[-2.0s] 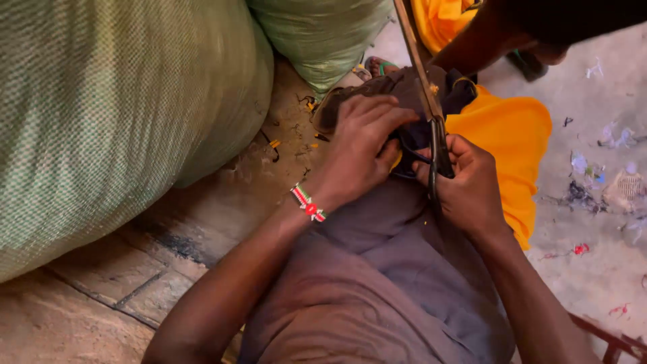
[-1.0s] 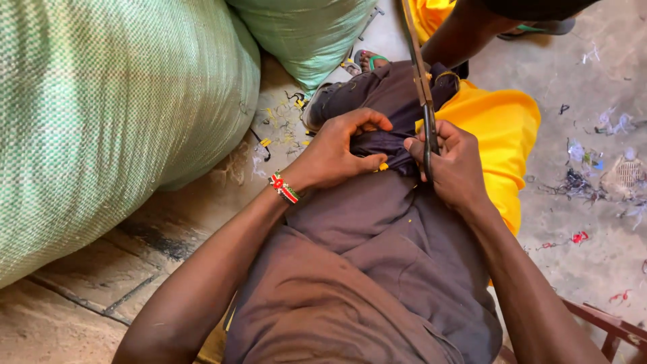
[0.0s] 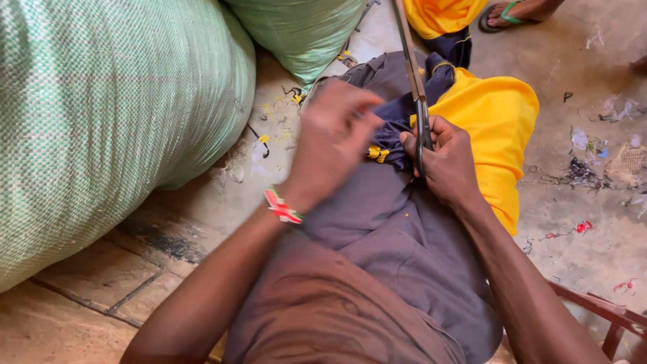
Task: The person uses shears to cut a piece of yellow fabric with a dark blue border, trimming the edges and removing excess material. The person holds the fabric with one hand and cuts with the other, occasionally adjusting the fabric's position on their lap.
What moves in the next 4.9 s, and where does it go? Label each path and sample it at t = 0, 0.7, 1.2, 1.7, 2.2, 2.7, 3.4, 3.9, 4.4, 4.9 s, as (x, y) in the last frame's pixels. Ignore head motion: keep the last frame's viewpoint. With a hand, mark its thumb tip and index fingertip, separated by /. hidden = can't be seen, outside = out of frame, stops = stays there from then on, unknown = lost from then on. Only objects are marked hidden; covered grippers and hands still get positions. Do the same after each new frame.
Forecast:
large black-handled shears: (419, 88) (422, 88) (426, 87) (419, 84) (466, 148) (488, 150) (490, 133) (429, 74) (402, 64) (415, 47)
yellow garment with navy trim: (475, 113) (482, 113) (485, 110) (474, 110) (435, 119) (436, 121) (426, 135) (426, 135) (429, 96) (409, 84)
left hand: (377, 121)/(380, 105) (345, 91)/(326, 93) (322, 93)/(322, 95) (368, 130)/(365, 136) (348, 121)/(349, 123) (345, 119)/(349, 121) (316, 131)/(309, 107) (245, 134)/(252, 110) (259, 134)/(259, 128) (347, 123)/(377, 135)
right hand: (403, 139)/(415, 142) (403, 136)/(416, 137) (407, 136)/(419, 139) (403, 135)/(415, 139) (487, 215)/(532, 202) (565, 215)/(562, 202) (509, 209)/(553, 193) (422, 149)/(450, 150) (394, 133)/(414, 126) (394, 127)/(410, 115)

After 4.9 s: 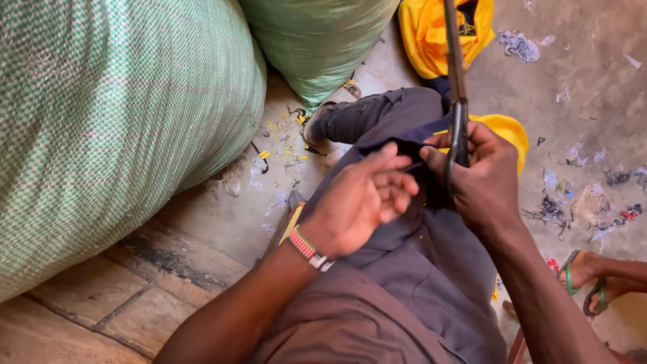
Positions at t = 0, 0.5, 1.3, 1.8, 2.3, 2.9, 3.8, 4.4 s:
large black-handled shears: (457, 86) (478, 133) (476, 197) (470, 188) (499, 208) (492, 197) (467, 194) (469, 204)
yellow garment with navy trim: (475, 124) (486, 135) (523, 115) (519, 112) (513, 112) (528, 106) (537, 114) (532, 110)
left hand: (390, 147)/(409, 160) (413, 120)/(412, 111) (422, 143)/(421, 89) (420, 135)/(415, 81) (403, 110)/(393, 110) (429, 121)/(415, 79) (443, 174)/(440, 126) (442, 151)/(448, 107)
right hand: (426, 155)/(442, 146) (448, 195)/(467, 191) (464, 259)/(495, 260) (457, 251)/(482, 248) (476, 250)/(515, 249) (473, 243)/(510, 243) (438, 259)/(482, 253) (444, 264)/(479, 266)

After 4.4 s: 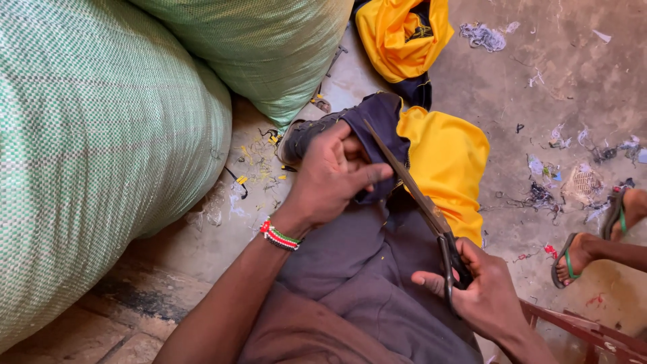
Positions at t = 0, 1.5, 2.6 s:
large black-handled shears: (435, 215) (449, 218) (443, 220)
yellow garment with navy trim: (427, 152) (441, 160) (448, 158)
left hand: (384, 177)/(383, 131) (403, 188)/(407, 154) (403, 195)/(404, 152)
right hand: (418, 282)/(454, 280) (436, 280)/(473, 287) (419, 288)/(463, 275)

